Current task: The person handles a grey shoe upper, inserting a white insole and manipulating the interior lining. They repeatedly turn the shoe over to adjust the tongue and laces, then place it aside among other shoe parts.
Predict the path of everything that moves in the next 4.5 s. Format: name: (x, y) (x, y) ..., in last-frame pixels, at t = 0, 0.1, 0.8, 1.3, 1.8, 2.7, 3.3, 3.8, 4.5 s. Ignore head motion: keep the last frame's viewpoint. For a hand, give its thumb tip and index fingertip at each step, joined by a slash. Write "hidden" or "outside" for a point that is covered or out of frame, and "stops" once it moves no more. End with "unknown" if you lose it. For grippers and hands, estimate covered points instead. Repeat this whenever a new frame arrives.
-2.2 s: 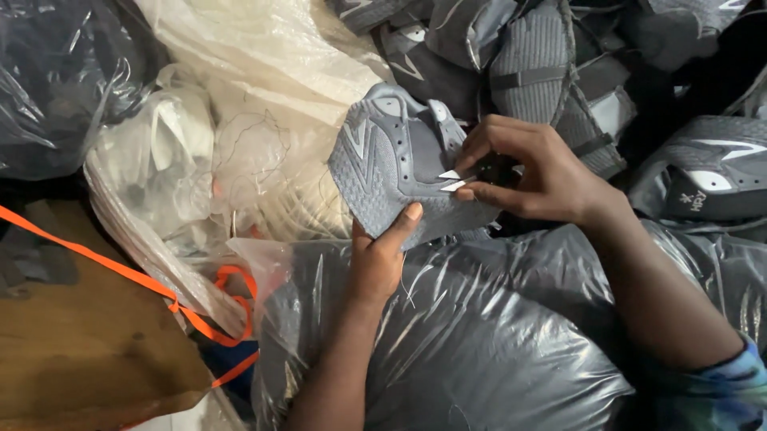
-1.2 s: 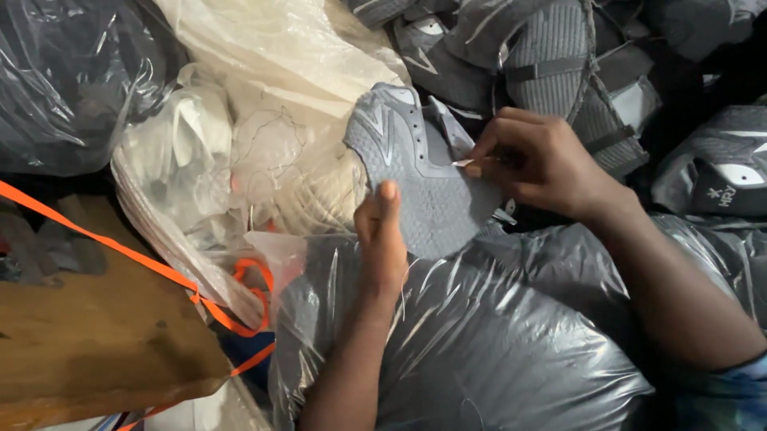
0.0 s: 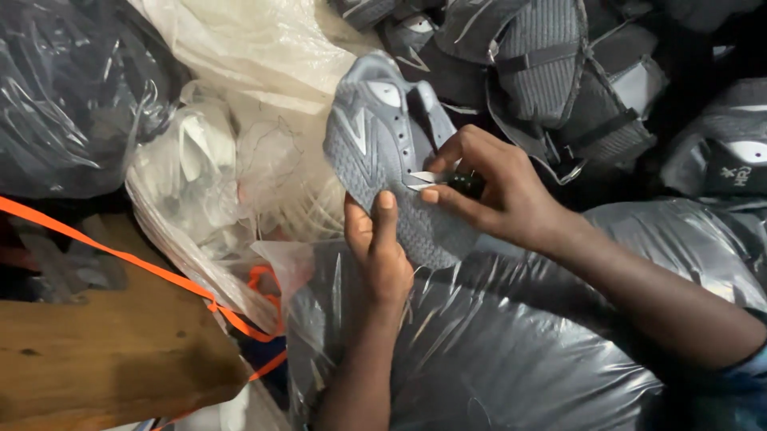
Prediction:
grey shoe upper: (395, 162) (393, 161) (399, 164) (362, 142) (417, 134) (426, 152) (506, 135) (448, 171) (444, 179)
small metal thread snips: (434, 181) (437, 176) (427, 199) (504, 124) (533, 109) (505, 141) (627, 37) (562, 84) (573, 92)
left hand: (386, 195)/(379, 163) (392, 197)/(379, 164) (369, 192)/(355, 165) (350, 182)/(331, 156) (350, 177)/(361, 150) (426, 202)/(418, 189) (365, 178)/(318, 156) (406, 194)/(408, 175) (399, 195)/(399, 175)
right hand: (429, 203)/(438, 174) (430, 194)/(443, 167) (429, 233)/(424, 166) (469, 139)/(456, 120) (487, 140)/(515, 128) (466, 170)/(463, 143) (611, 40)/(567, 44) (529, 80)/(504, 74) (517, 98)/(525, 94)

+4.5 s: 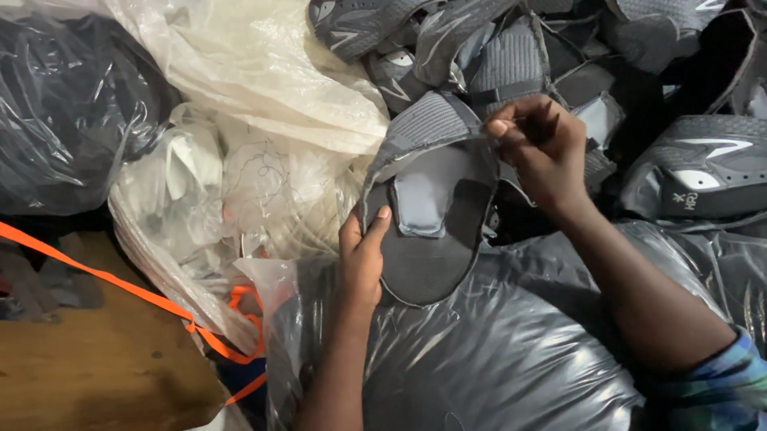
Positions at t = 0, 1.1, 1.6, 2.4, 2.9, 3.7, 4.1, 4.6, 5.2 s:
grey shoe upper: (429, 198) (426, 304) (422, 313) (421, 316) (428, 315) (433, 316) (431, 311) (416, 170) (435, 181)
small metal thread snips: (545, 123) (444, 189) (440, 228) (440, 228) (447, 246) (460, 249) (466, 201) (504, 145) (497, 154)
left hand: (386, 212)/(386, 193) (412, 222)/(411, 219) (412, 220)/(410, 221) (415, 220)/(410, 217) (415, 223)/(412, 223) (414, 230)/(411, 226) (407, 249)/(407, 225) (362, 208)/(316, 175) (448, 239)/(416, 234)
right hand: (496, 126)/(503, 123) (457, 201)/(444, 191) (451, 246)/(444, 222) (449, 242)/(442, 222) (450, 265)/(448, 248) (452, 274)/(451, 255) (466, 215)/(464, 201) (468, 163)/(467, 148) (478, 174)/(480, 148)

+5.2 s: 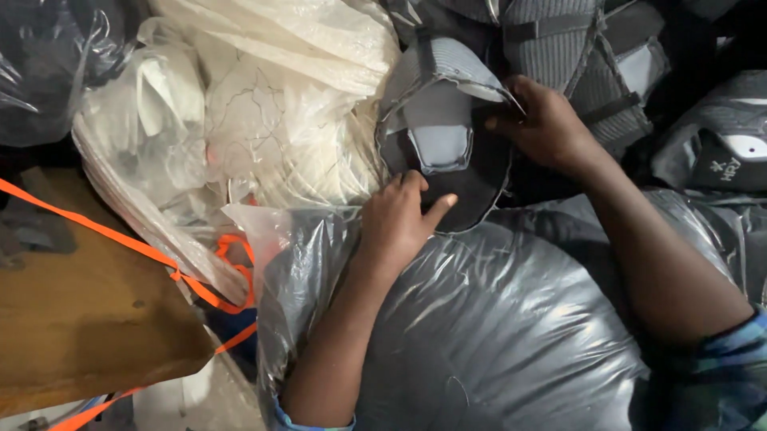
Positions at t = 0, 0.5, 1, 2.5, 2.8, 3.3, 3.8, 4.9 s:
grey shoe upper: (443, 132) (460, 184) (456, 187) (445, 188) (444, 189) (456, 190) (439, 140) (456, 143)
small metal thread snips: (515, 103) (507, 138) (517, 135) (447, 214) (446, 214) (502, 147) (557, 127) (559, 125)
left hand: (454, 198)/(418, 191) (393, 178)/(374, 142) (465, 210)/(456, 209) (434, 210)/(426, 209) (436, 204)/(429, 204) (319, 134)/(276, 110) (381, 192)/(377, 154) (391, 186)/(406, 167)
right hand: (492, 125)/(497, 96) (494, 163)/(496, 112) (507, 160)/(506, 118) (452, 224)/(454, 203) (456, 226)/(450, 204) (504, 174)/(503, 149) (511, 145)/(513, 135) (525, 137)/(516, 125)

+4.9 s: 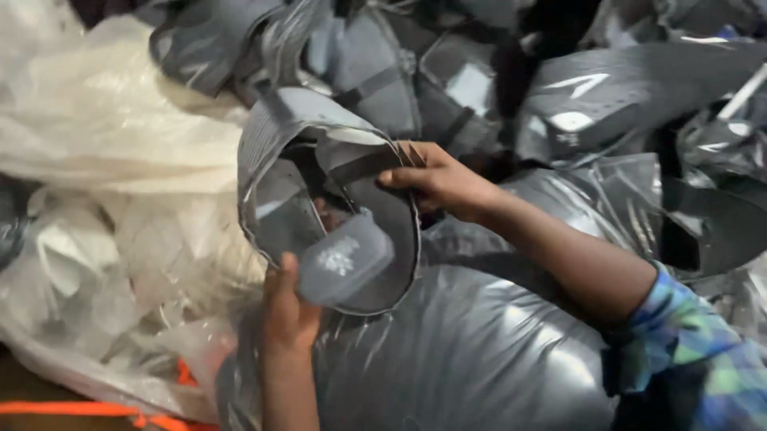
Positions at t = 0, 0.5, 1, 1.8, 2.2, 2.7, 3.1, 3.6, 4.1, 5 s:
small metal thread snips: (410, 156) (402, 114) (395, 76) hidden hidden (397, 90) hidden hidden hidden (380, 148)
grey shoe upper: (366, 72) (366, 72) (362, 104) (320, 237) (326, 233) (320, 253) (314, 224) (331, 221) (347, 249) (336, 235)
grey shoe upper: (458, 93) (458, 93) (459, 91) (464, 86) (465, 55) stops
left hand: (295, 259)/(310, 234) (293, 245)/(292, 212) (344, 248)/(300, 208) (247, 267)/(249, 247) (236, 259)/(246, 247) (241, 267)/(254, 252) (205, 278)/(221, 265) (201, 268)/(216, 251) (213, 265)/(233, 253) (264, 280)/(292, 229)
right hand: (386, 176)/(378, 167) (437, 132)/(427, 94) (367, 99)/(386, 85) (493, 27)/(489, 31) (385, 146)/(370, 100) (402, 115)/(395, 98) (409, 143)/(392, 125) (402, 173)/(391, 139) (414, 91)/(403, 79) (371, 170)/(366, 170)

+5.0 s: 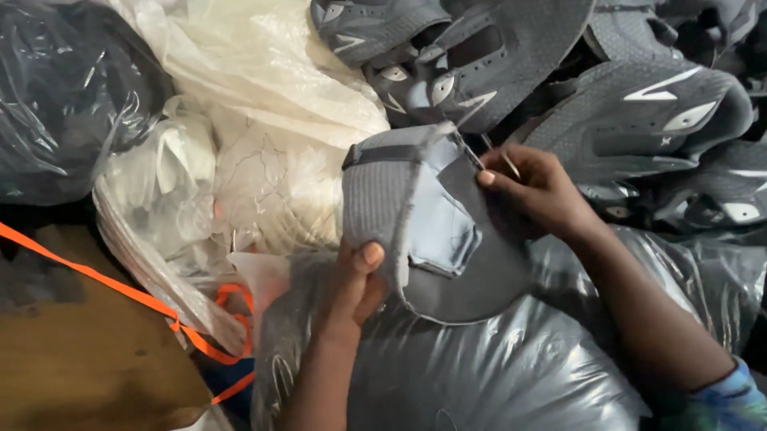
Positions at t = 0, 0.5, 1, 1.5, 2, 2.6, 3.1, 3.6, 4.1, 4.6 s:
small metal thread snips: (501, 159) (538, 141) (517, 157) (506, 183) (498, 193) (448, 237) (440, 254) (422, 268) (432, 264) (480, 202)
grey shoe upper: (434, 225) (439, 242) (401, 259) (402, 253) (428, 259) (416, 257) (414, 252) (417, 253) (415, 254) (427, 251)
left hand: (367, 241)/(392, 206) (359, 247)/(389, 228) (325, 205)/(357, 202) (327, 210)/(363, 204) (353, 214)/(337, 186) (417, 269)/(416, 264) (423, 246)/(414, 246) (419, 238)/(413, 239) (307, 212)/(302, 205) (310, 215)/(279, 181)
right hand: (486, 176)/(477, 175) (512, 140)/(510, 149) (493, 164)/(495, 171) (486, 204)/(484, 202) (501, 198)/(507, 174) (455, 252)/(440, 215) (439, 266)/(434, 246) (424, 278)/(418, 260) (440, 277)/(434, 260) (462, 223)/(465, 217)

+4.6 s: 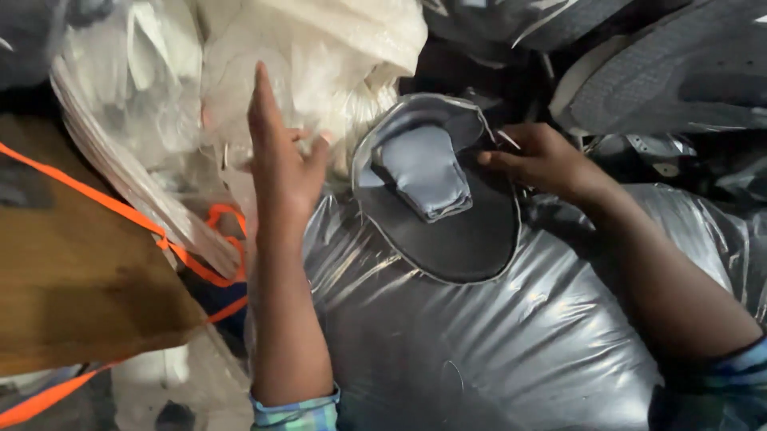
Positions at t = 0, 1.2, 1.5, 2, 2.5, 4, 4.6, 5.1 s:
small metal thread snips: (508, 140) (629, 105) (593, 131) (587, 118) (498, 193) (492, 190) (543, 127) (690, 42)
grey shoe upper: (437, 189) (470, 141) (479, 191) (470, 200) (466, 200) (469, 190) (485, 192) (570, 68)
left hand: (312, 129)/(278, 80) (406, 197)/(401, 115) (466, 211)/(427, 102) (448, 186)/(445, 176) (470, 203)/(462, 201) (446, 190)/(438, 181) (443, 196)/(436, 190) (280, 102)/(279, 96)
right hand: (485, 162)/(486, 156) (570, 116)/(568, 83) (529, 151)/(525, 117) (539, 163)/(562, 84) (512, 241)/(504, 181) (497, 213)/(495, 172) (525, 166)/(541, 125) (647, 64)/(641, 67)

